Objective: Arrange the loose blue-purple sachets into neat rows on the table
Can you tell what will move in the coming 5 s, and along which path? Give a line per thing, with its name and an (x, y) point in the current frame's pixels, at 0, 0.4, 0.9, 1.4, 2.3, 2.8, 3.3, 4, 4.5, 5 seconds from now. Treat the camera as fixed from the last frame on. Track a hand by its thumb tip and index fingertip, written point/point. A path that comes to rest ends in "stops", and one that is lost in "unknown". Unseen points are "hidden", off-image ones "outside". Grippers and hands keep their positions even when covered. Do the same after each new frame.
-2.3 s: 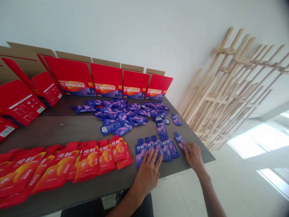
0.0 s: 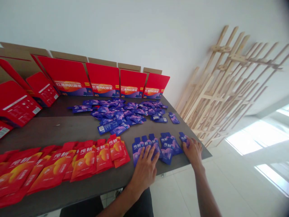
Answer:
blue-purple sachet: (184, 139) (187, 143) (187, 143) (185, 141) (151, 143) (142, 144) stops
blue-purple sachet: (174, 118) (174, 118) (174, 118) (174, 118) (174, 118) (174, 118) (169, 125) (160, 137) (153, 143) (152, 143)
left hand: (155, 166)/(160, 153) (160, 160)/(160, 149) (161, 159)/(160, 148) (161, 157)/(160, 147) (144, 170)/(147, 152) (143, 172)/(147, 152) (149, 168)/(149, 153) (148, 160)/(152, 149) (147, 159)/(149, 147) (147, 160)/(156, 150)
right hand: (185, 142)/(187, 137) (166, 148)/(166, 143) (163, 141)/(161, 139) (183, 146)/(183, 139) (152, 149)/(152, 139) (147, 150)/(147, 139) unknown

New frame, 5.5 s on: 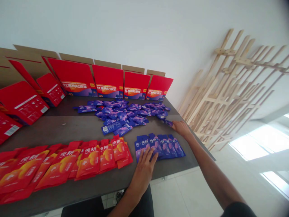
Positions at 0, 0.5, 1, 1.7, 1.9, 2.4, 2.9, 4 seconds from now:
blue-purple sachet: (168, 123) (163, 143) (162, 143) (163, 145) (163, 145) (163, 145) (163, 145) hidden
blue-purple sachet: hidden (163, 116) (163, 116) (161, 116) (162, 116) (170, 142) (170, 142) hidden
right hand: (172, 125)/(172, 125) (171, 142)/(169, 137) (161, 144)/(164, 140) (163, 119)/(161, 115) (167, 119)/(165, 118) (178, 141)/(176, 138) (170, 145)/(173, 143) (140, 121)/(141, 122)

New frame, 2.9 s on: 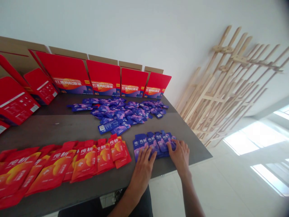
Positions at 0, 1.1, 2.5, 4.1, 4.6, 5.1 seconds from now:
blue-purple sachet: hidden hidden hidden (158, 114) (162, 118) (167, 122)
right hand: (168, 143)/(171, 141) (138, 119)/(139, 120) (155, 113)/(154, 110) (166, 143)/(162, 138) unknown

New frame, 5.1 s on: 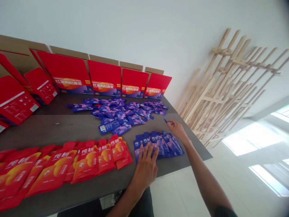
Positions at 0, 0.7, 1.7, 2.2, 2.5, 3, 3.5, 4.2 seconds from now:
blue-purple sachet: (168, 122) (166, 139) (166, 142) (166, 142) (166, 142) (166, 142) hidden hidden
blue-purple sachet: hidden hidden (150, 116) (148, 116) (157, 121) (161, 117) (159, 138) (156, 139)
left hand: (153, 163)/(159, 148) (152, 163)/(158, 148) (152, 164)/(159, 147) (152, 165)/(159, 147) (151, 163)/(157, 146) (148, 161)/(153, 145) (149, 160)/(154, 146) (155, 166)/(163, 159)
right hand: (168, 122)/(168, 122) (168, 135)/(167, 135) (150, 119)/(149, 116) (152, 117)/(146, 116) (154, 116)/(158, 114) (158, 118)/(160, 114) (157, 139)/(160, 130) (154, 131)/(156, 127)

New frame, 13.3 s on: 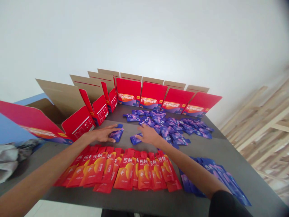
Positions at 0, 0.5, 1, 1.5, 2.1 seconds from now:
blue-purple sachet: (117, 133) (118, 133) (115, 131) (113, 130) (107, 131)
blue-purple sachet: (136, 139) (131, 139) (120, 134) (119, 133) (113, 133)
blue-purple sachet: hidden hidden (147, 124) (145, 122) (132, 132)
left hand: (114, 142)/(120, 130) (116, 141)/(120, 132) (113, 141)/(116, 130) (114, 142)/(120, 132) (108, 141)/(114, 132)
right hand: (136, 139)/(137, 132) (130, 145)/(132, 134) (119, 140)/(122, 129) (135, 129)/(138, 122) (133, 141)/(130, 130)

